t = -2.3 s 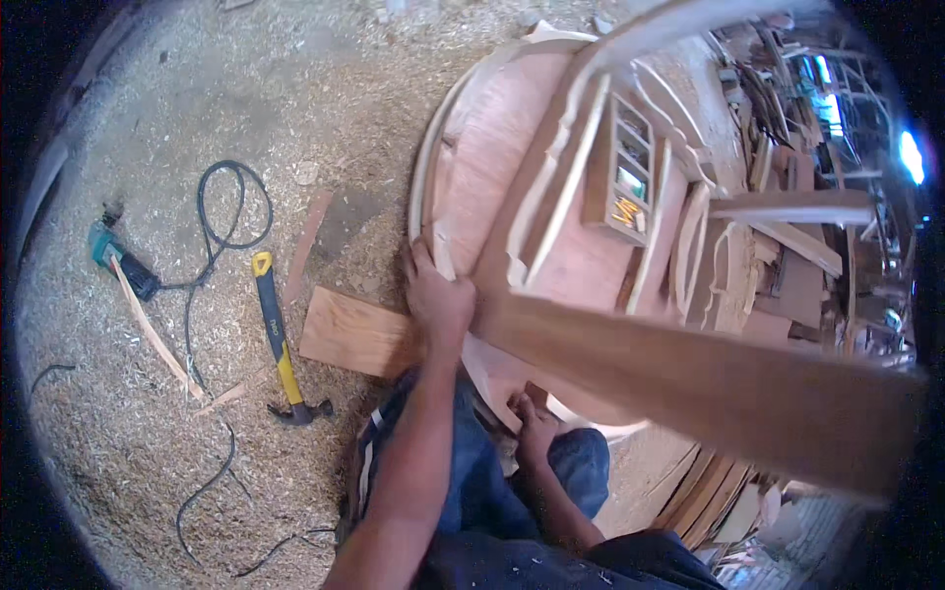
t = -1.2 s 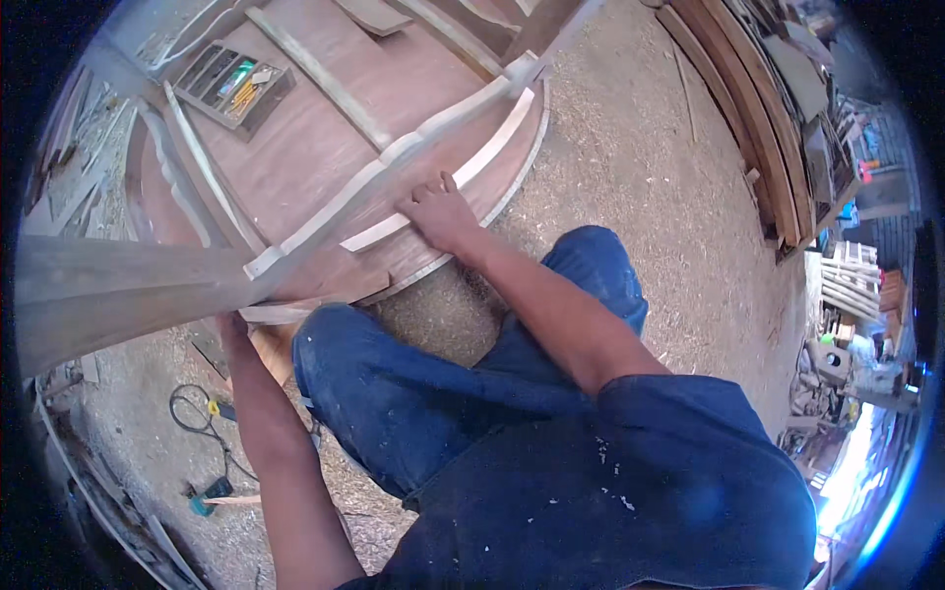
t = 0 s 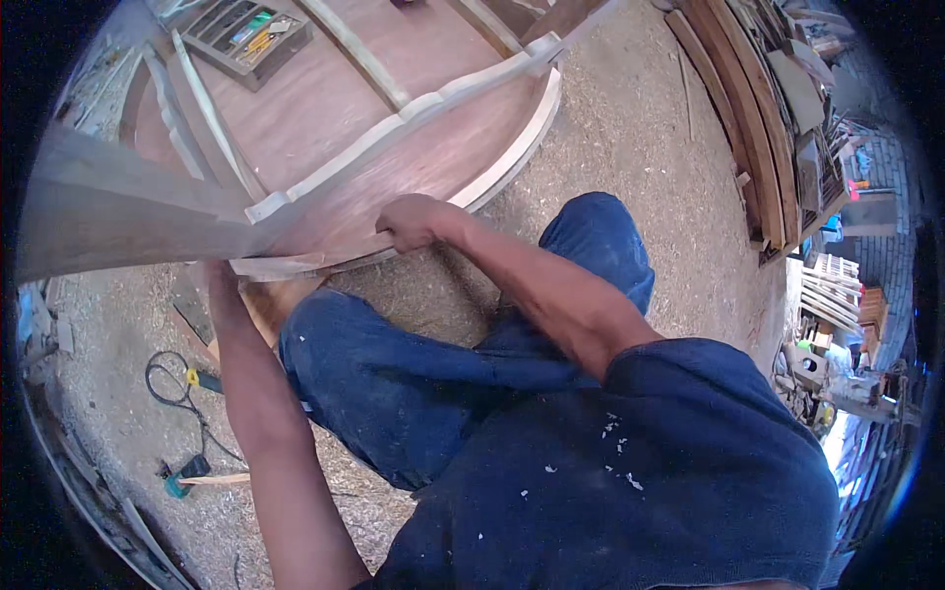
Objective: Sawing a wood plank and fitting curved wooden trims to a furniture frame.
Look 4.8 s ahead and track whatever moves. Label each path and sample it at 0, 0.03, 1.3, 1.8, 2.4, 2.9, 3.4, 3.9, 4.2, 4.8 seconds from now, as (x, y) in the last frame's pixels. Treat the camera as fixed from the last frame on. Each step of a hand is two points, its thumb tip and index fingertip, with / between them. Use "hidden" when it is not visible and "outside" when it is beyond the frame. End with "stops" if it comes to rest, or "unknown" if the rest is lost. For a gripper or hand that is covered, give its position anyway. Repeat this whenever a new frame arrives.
pale curved wooden trim: (487, 181) (455, 189) (507, 164) (500, 165) (497, 182) (500, 207) (494, 201) (477, 201) (477, 205) (479, 212)
wide curved wooden trim: (281, 267) (251, 293) (277, 268) (277, 271) (291, 257) (289, 256) (288, 264) (280, 263) (288, 259) (280, 264)
left hand: (219, 224)/(226, 215) (197, 236)/(205, 225) (224, 223)/(227, 211) (218, 239)/(219, 229) (226, 233)/(234, 224) (226, 228)/(232, 220) (233, 233)/(234, 231) (229, 230)/(224, 236) (233, 233)/(226, 247) (219, 221)/(219, 224)
right hand: (410, 236)/(402, 232) (392, 245)/(382, 241) (486, 165)/(530, 156) (487, 188)/(484, 160) (492, 203)/(486, 181) (482, 228)/(483, 215) (477, 215)/(477, 204) (466, 212)/(465, 198) (466, 217)/(466, 200) (462, 237)/(441, 214)

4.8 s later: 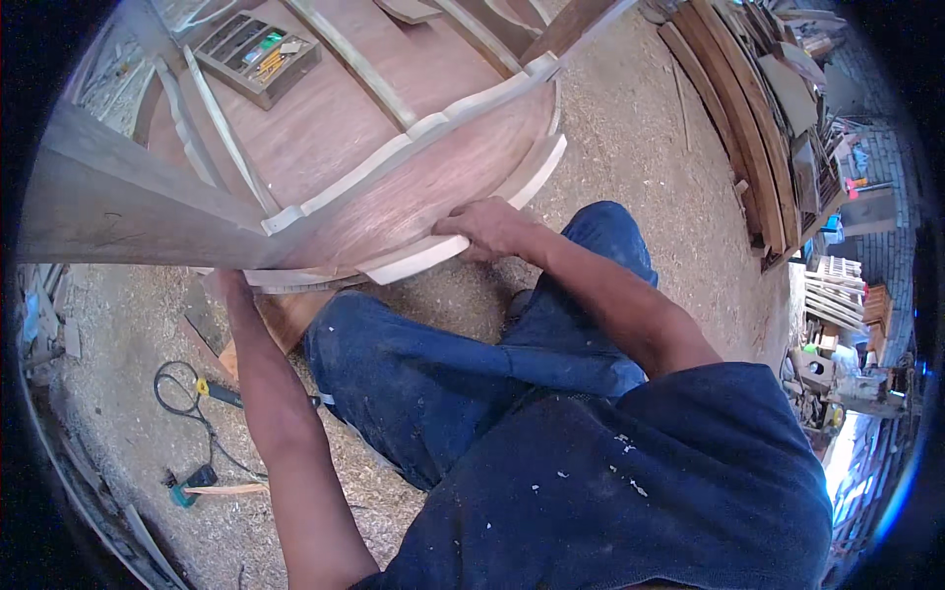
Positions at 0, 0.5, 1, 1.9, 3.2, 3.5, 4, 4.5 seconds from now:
left hand: (227, 233)/(226, 236) (229, 244)/(231, 238) (230, 243)/(228, 256) (238, 246)/(229, 246) (235, 240)/(219, 256) (265, 270)/(250, 260) (363, 272)/(358, 262) (353, 277)/(351, 255)
right hand: (468, 250)/(448, 227) (463, 239)/(448, 228) (458, 242)/(445, 230) (457, 245)/(441, 230) (472, 241)/(452, 225) (475, 240)/(455, 225) (470, 243)/(450, 229) (450, 241)/(443, 227)

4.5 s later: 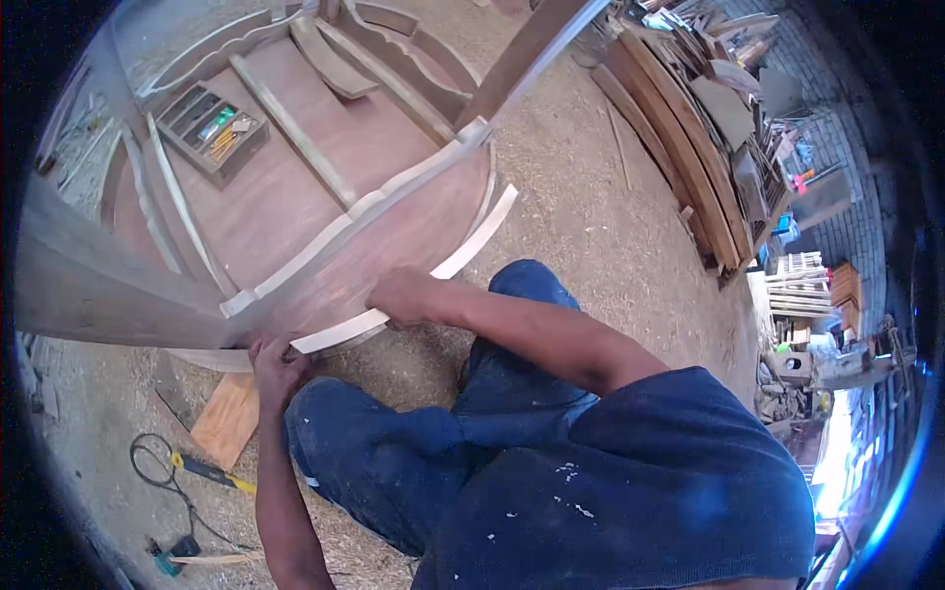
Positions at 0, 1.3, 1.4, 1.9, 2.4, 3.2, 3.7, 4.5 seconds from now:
pale curved wooden trim: (418, 292) (418, 294) (419, 293) (430, 256) stops
wide curved wooden trim: (244, 358) (244, 353) (244, 354) (250, 359) (270, 354) (266, 357) (268, 347) (266, 344)
left hand: (306, 359)/(302, 338) (308, 355)/(305, 347) (306, 355)/(304, 345) (307, 362)/(306, 335) (278, 366)/(269, 347) (277, 357)/(269, 343) stops
right hand: (393, 317)/(386, 305) (401, 312)/(390, 303) (401, 312)/(390, 303) (410, 272)/(405, 265) (370, 335)/(361, 302) (371, 319)/(367, 292) (478, 340)/(432, 279) (357, 372)/(348, 360)

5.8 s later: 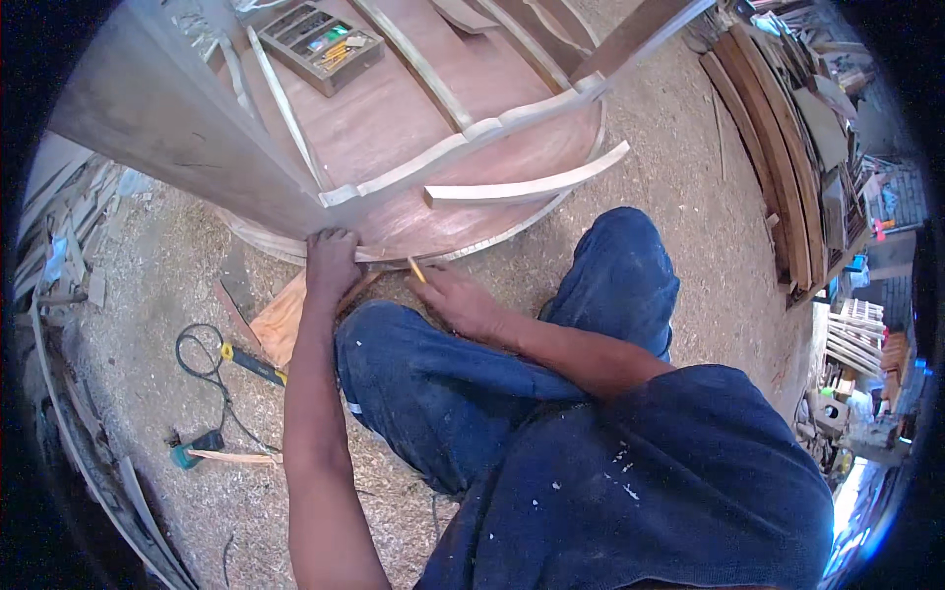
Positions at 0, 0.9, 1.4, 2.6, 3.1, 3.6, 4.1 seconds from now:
pale curved wooden trim: (533, 189) (533, 189) (533, 189) (533, 189) (533, 189) (540, 193) (634, 207)
wide curved wooden trim: (349, 252) (345, 255) (345, 249) (449, 342) (425, 354) (327, 405) outside
yellow pencil: (419, 274) (447, 249) (458, 234) (552, 264) (566, 175) hidden hidden
left hand: (358, 253)/(356, 241) (352, 266)/(349, 253) (347, 267)/(342, 253) (449, 340)/(417, 320) (450, 394)/(384, 352) (382, 431)/(292, 425) outside
right hand: (432, 295)/(421, 271) (445, 253)/(436, 236) (454, 240)/(444, 219) (545, 316)/(526, 250) (544, 203)/(530, 158) (554, 201)/(544, 186) (656, 231)/(659, 212)

